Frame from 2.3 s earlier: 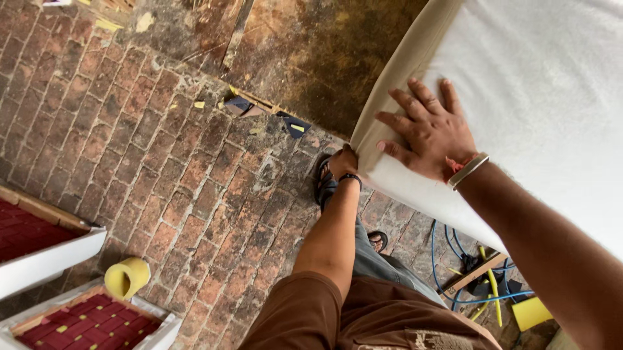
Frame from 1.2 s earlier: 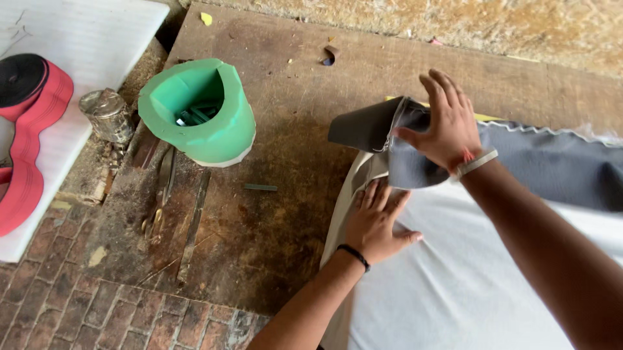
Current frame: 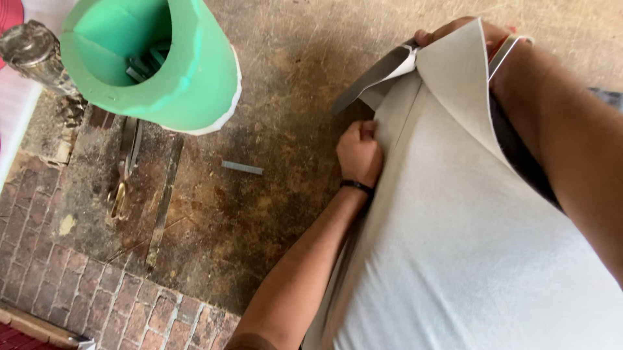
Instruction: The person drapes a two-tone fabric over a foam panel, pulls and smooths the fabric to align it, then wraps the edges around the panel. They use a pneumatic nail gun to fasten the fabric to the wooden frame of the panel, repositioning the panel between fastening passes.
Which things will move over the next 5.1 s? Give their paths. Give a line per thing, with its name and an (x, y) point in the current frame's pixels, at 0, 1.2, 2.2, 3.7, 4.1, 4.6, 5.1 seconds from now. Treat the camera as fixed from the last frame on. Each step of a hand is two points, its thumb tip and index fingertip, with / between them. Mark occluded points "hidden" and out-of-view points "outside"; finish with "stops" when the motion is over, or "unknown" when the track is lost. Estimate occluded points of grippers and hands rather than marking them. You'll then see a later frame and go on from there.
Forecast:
white and dark grey fabric cover: (458, 214) (557, 264) outside outside outside outside outside
left hand: (365, 122)/(369, 125) (532, 158)/(555, 76) outside outside outside outside outside
right hand: (417, 44)/(423, 60) outside outside outside outside outside outside

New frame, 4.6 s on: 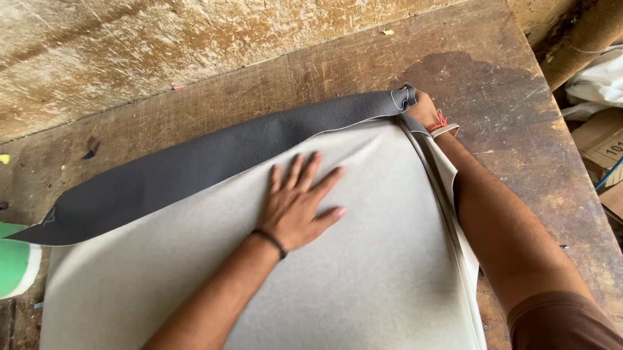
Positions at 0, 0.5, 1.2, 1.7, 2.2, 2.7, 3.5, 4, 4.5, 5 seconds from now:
white and dark grey fabric cover: (282, 233) (303, 238) (322, 251) (285, 261) (262, 256) (244, 265) (222, 237) (222, 241) (213, 228) (210, 226)
left hand: (347, 209)/(346, 166) (407, 157)/(401, 120) (405, 149)/(396, 119) (368, 147)/(372, 119) (219, 164)/(199, 145) (212, 170)/(220, 143) (125, 163)/(127, 163) (130, 151)/(128, 157) (117, 146)/(115, 155) (114, 149)/(110, 157)
right hand: (387, 94)/(389, 84) (443, 144)/(445, 150) (438, 146)/(467, 126) (337, 169)/(347, 127) (333, 143)/(351, 110) (220, 199)/(225, 159) (193, 185)/(211, 147) (196, 187)/(212, 147) (148, 181)/(160, 149) (155, 146)/(172, 141)

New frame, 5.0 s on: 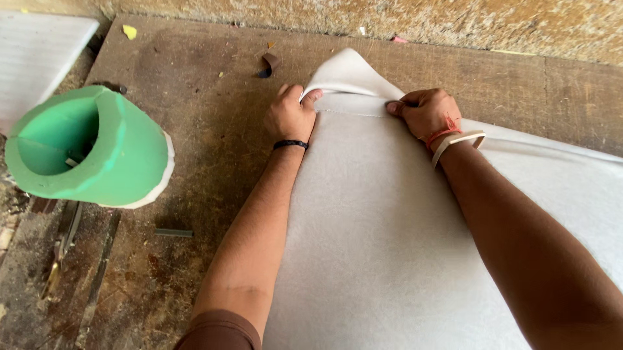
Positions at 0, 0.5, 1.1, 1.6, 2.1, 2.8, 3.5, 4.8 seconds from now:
white and dark grey fabric cover: (419, 224) (456, 227) (334, 284) outside outside outside outside outside
left hand: (320, 92)/(304, 99) (316, 95)/(311, 103) (300, 327)/(270, 283) outside outside outside outside outside
right hand: (388, 110)/(398, 110) (300, 183)/(301, 143) (276, 153)/(279, 119) (283, 345)/(259, 287) outside outside outside outside

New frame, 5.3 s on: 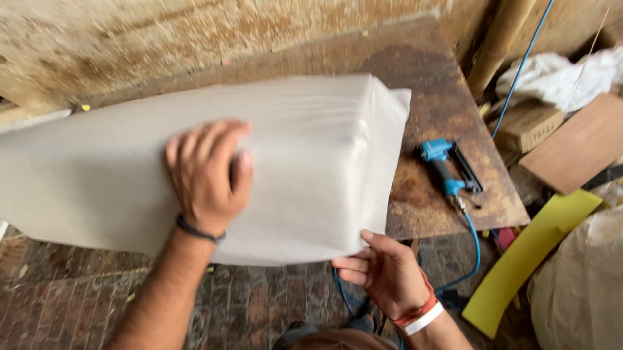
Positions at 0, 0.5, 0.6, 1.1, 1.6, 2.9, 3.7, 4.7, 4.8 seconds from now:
white and dark grey fabric cover: (253, 170) (156, 12) (158, 1) outside outside outside outside outside outside
wood-framed foam panel with red webbing: hidden (232, 101) (231, 87) (225, 68) (251, 49) (258, 31) (276, 58) (253, 82) (251, 80)
blue pneumatic nail gun: (448, 167) (448, 167) (448, 167) (448, 167) (448, 167) (448, 167) (448, 167) (429, 11) (430, 13)
left hand: (251, 156)/(248, 133) outside outside outside outside outside outside outside outside
right hand: (372, 231)/(350, 235) (368, 65)/(326, 86) (372, 44)/(334, 65) (400, 12)/(383, 16) outside outside/(360, 24) (403, 110)/(412, 116) (403, 41)/(420, 16) (402, 40)/(414, 17)

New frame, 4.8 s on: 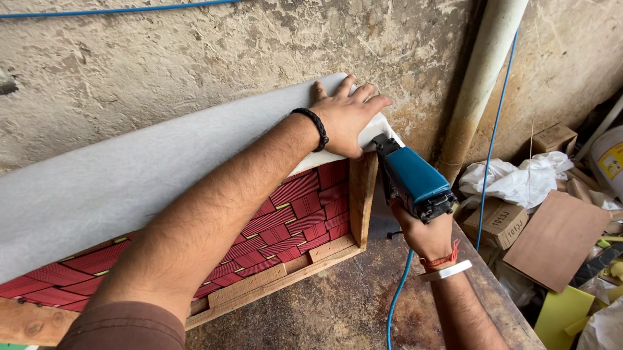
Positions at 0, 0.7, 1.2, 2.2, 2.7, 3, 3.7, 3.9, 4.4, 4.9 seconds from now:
white and dark grey fabric cover: (175, 160) (161, 169) (167, 151) (68, 192) (53, 196) outside outside outside (38, 213) (69, 194)
wood-framed foam panel with red webbing: (248, 243) (227, 240) (215, 227) (133, 271) (85, 288) outside (20, 311) (16, 308) (68, 290) (101, 274)
blue pneumatic nail gun: (414, 180) (372, 202) (263, 312) (238, 337) (238, 337) (238, 337) (238, 337) (238, 337) (238, 337) hidden
left hand: (353, 157)/(388, 100) (316, 169)/(327, 97) (30, 220)/(15, 191) outside outside outside outside outside (19, 271)/(1, 289) outside
right hand: (394, 202)/(401, 182) (361, 229)/(366, 220) (276, 326)/(262, 300) (83, 143)/(106, 125) outside outside outside outside outside/(4, 287) (61, 287)/(57, 274)

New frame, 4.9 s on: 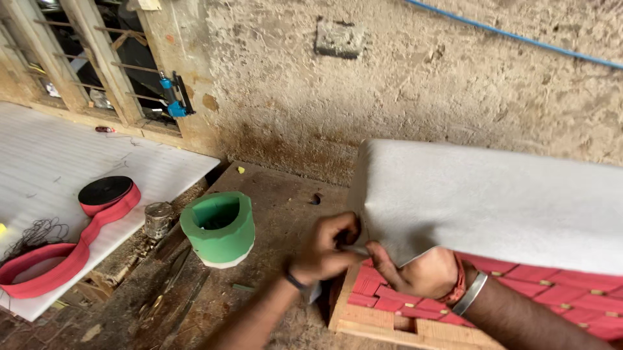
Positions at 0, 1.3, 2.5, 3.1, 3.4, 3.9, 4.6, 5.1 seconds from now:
white and dark grey fabric cover: (496, 199) (463, 233) (526, 211) (529, 212) (544, 225) (463, 222) (350, 175) (581, 257)
wood-framed foam panel with red webbing: (496, 292) (485, 303) (498, 299) (500, 303) (501, 307) (505, 335) (462, 275) (539, 342)
blue pneumatic nail gun: hidden outside (408, 296) (410, 294) (429, 336) outside outside outside
left hand: (365, 233)/(354, 235) (371, 231)/(398, 194) (376, 237)/(414, 196) (379, 239)/(417, 198) (374, 237)/(409, 200) (338, 237)/(349, 208) (267, 217)/(270, 197) (289, 297)/(290, 238)
right hand: (378, 261)/(375, 246) outside (387, 311)/(411, 278) (387, 312)/(415, 287) outside/(439, 325) outside outside outside

